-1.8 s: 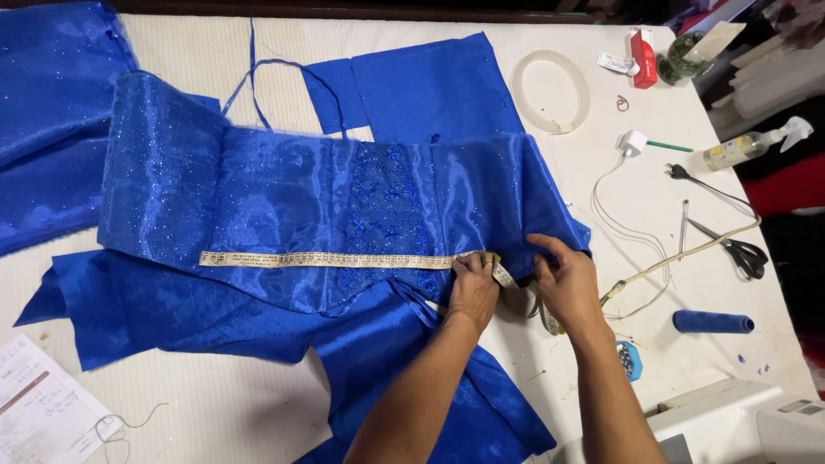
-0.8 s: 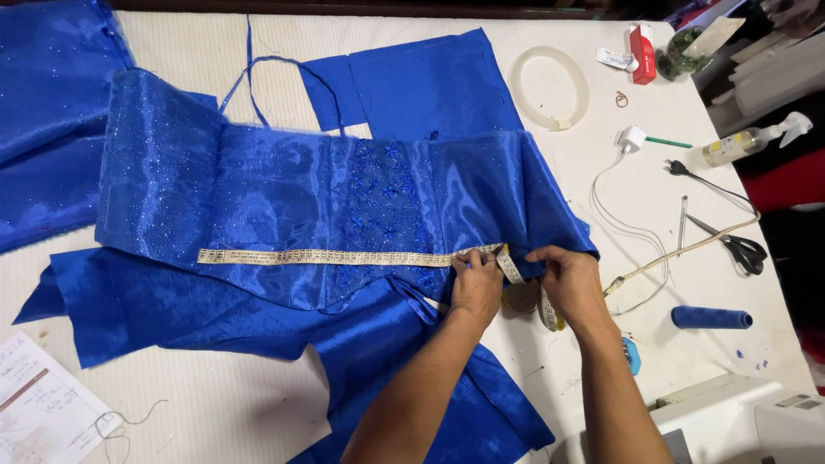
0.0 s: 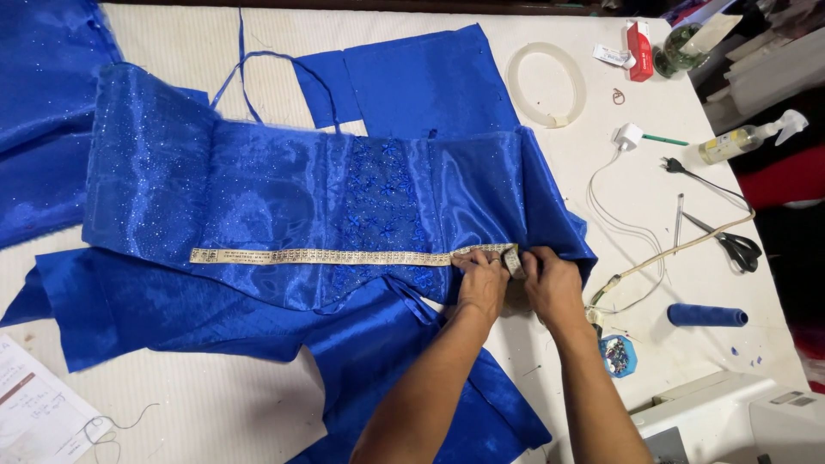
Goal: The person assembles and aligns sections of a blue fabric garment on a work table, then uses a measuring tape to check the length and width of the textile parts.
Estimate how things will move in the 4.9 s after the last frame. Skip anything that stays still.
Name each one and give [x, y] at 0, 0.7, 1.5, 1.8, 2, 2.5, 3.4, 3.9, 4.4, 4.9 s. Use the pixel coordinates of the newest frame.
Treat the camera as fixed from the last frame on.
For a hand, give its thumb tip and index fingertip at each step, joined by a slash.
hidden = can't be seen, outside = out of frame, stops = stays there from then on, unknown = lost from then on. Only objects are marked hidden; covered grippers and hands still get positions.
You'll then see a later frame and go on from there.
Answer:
yellow and white measuring tape: [412, 258] [411, 257] [409, 257] [408, 257] [410, 257] [408, 255] [418, 255] [440, 248] [492, 443] outside
left hand: [493, 277]/[493, 267] [489, 275]/[485, 254] [488, 276]/[480, 265] [488, 275]/[482, 263] [489, 275]/[481, 266] [490, 276]/[484, 265] [521, 242]/[524, 241] [531, 286]/[531, 290] [493, 450]/[493, 446] outside
right hand: [529, 256]/[527, 254] [525, 251]/[531, 251] [526, 241]/[540, 238] [531, 238]/[546, 236] [533, 239]/[550, 235] [536, 242]/[550, 238] [536, 245]/[551, 248] [558, 305]/[570, 312] outside/[513, 459] outside

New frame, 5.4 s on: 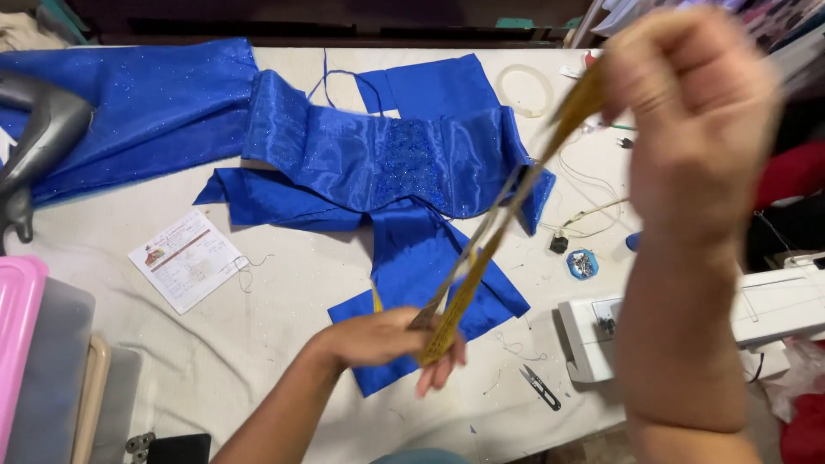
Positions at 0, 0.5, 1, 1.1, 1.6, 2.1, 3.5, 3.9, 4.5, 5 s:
yellow and white measuring tape: [487, 251] [405, 352] [360, 381] [356, 389] [357, 389] [350, 378] [357, 380] [353, 378] stops
left hand: [448, 341]/[459, 368] [280, 450]/[285, 463] [248, 432]/[254, 436] [243, 433]/[249, 443] [236, 452]/[231, 447] [225, 437]/[224, 437] [222, 429]/[209, 444] [219, 425]/[214, 428] [210, 418]/[212, 427] [210, 417]/[208, 424]
right hand: [615, 44]/[618, 60] [522, 256]/[522, 263] [499, 302]/[499, 304] [499, 303]/[499, 306] [502, 308]/[507, 308] [501, 312]/[505, 312] [507, 318]/[511, 322] stops

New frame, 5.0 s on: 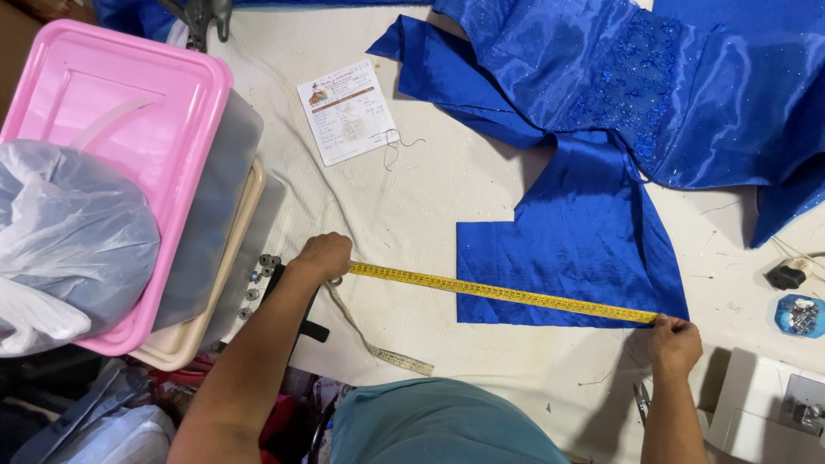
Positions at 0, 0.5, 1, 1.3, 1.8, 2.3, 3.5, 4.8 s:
yellow and white measuring tape: [470, 287] [468, 286] [468, 289] [463, 285] [482, 263] [478, 265] [482, 284] [480, 282]
left hand: [344, 263]/[340, 267] [332, 262]/[346, 263] [347, 268]/[345, 263] [338, 265]/[334, 268] [346, 240]/[353, 242] [361, 246]/[362, 257] [374, 275]/[373, 271] [369, 261]/[366, 253]
right hand: [665, 315]/[662, 323] [667, 316]/[662, 323] [657, 316]/[660, 318] [660, 318]/[659, 320] [712, 313]/[708, 307] [742, 302]/[732, 301] [701, 314]/[700, 314] [695, 315]/[693, 317]

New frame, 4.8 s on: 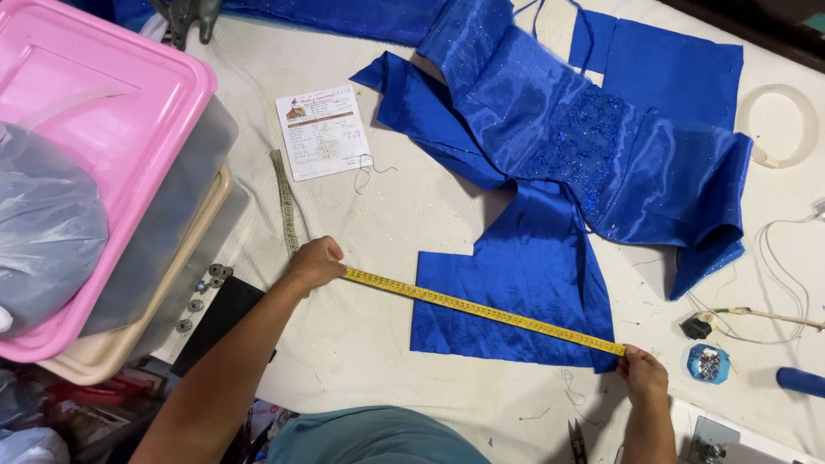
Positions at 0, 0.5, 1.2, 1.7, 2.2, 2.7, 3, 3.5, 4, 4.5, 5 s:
left hand: [344, 269]/[340, 261] [344, 264]/[349, 261] [406, 299]/[412, 293] [408, 312]/[423, 297] [402, 295]/[404, 292] [406, 296]/[407, 296] [406, 296]/[406, 297] [405, 295]/[406, 297] [404, 296]/[406, 297] [412, 304]/[414, 298] [439, 308]/[440, 306]
right hand: [627, 345]/[625, 348] [628, 345]/[625, 345] [503, 294]/[518, 265] [440, 314]/[435, 304] [465, 306]/[459, 306] [468, 305]/[464, 311] [468, 304]/[465, 311] [468, 305]/[465, 311] [467, 305]/[463, 311] [467, 307]/[463, 311] [462, 310]/[458, 316]

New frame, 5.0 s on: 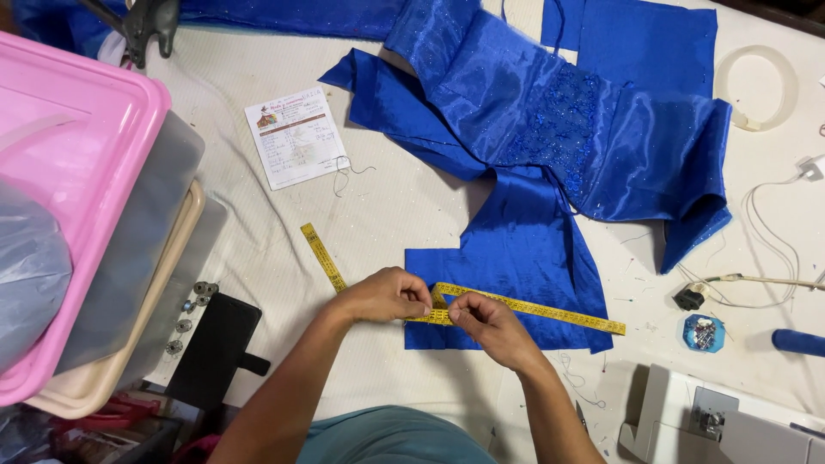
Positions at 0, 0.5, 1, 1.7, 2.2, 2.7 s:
yellow and white measuring tape: [441, 309] [448, 293] [448, 303] [374, 252] [362, 272] [374, 202]
left hand: [429, 314]/[430, 312] [425, 303]/[428, 305] [440, 310]/[448, 309] [246, 180]/[281, 174] [381, 141]/[372, 138] [383, 40]/[375, 56]
right hand: [453, 314]/[449, 319] [451, 305]/[447, 300] [452, 313]/[454, 304] [496, 334]/[517, 340] [613, 249]/[628, 250] [722, 216]/[712, 239]

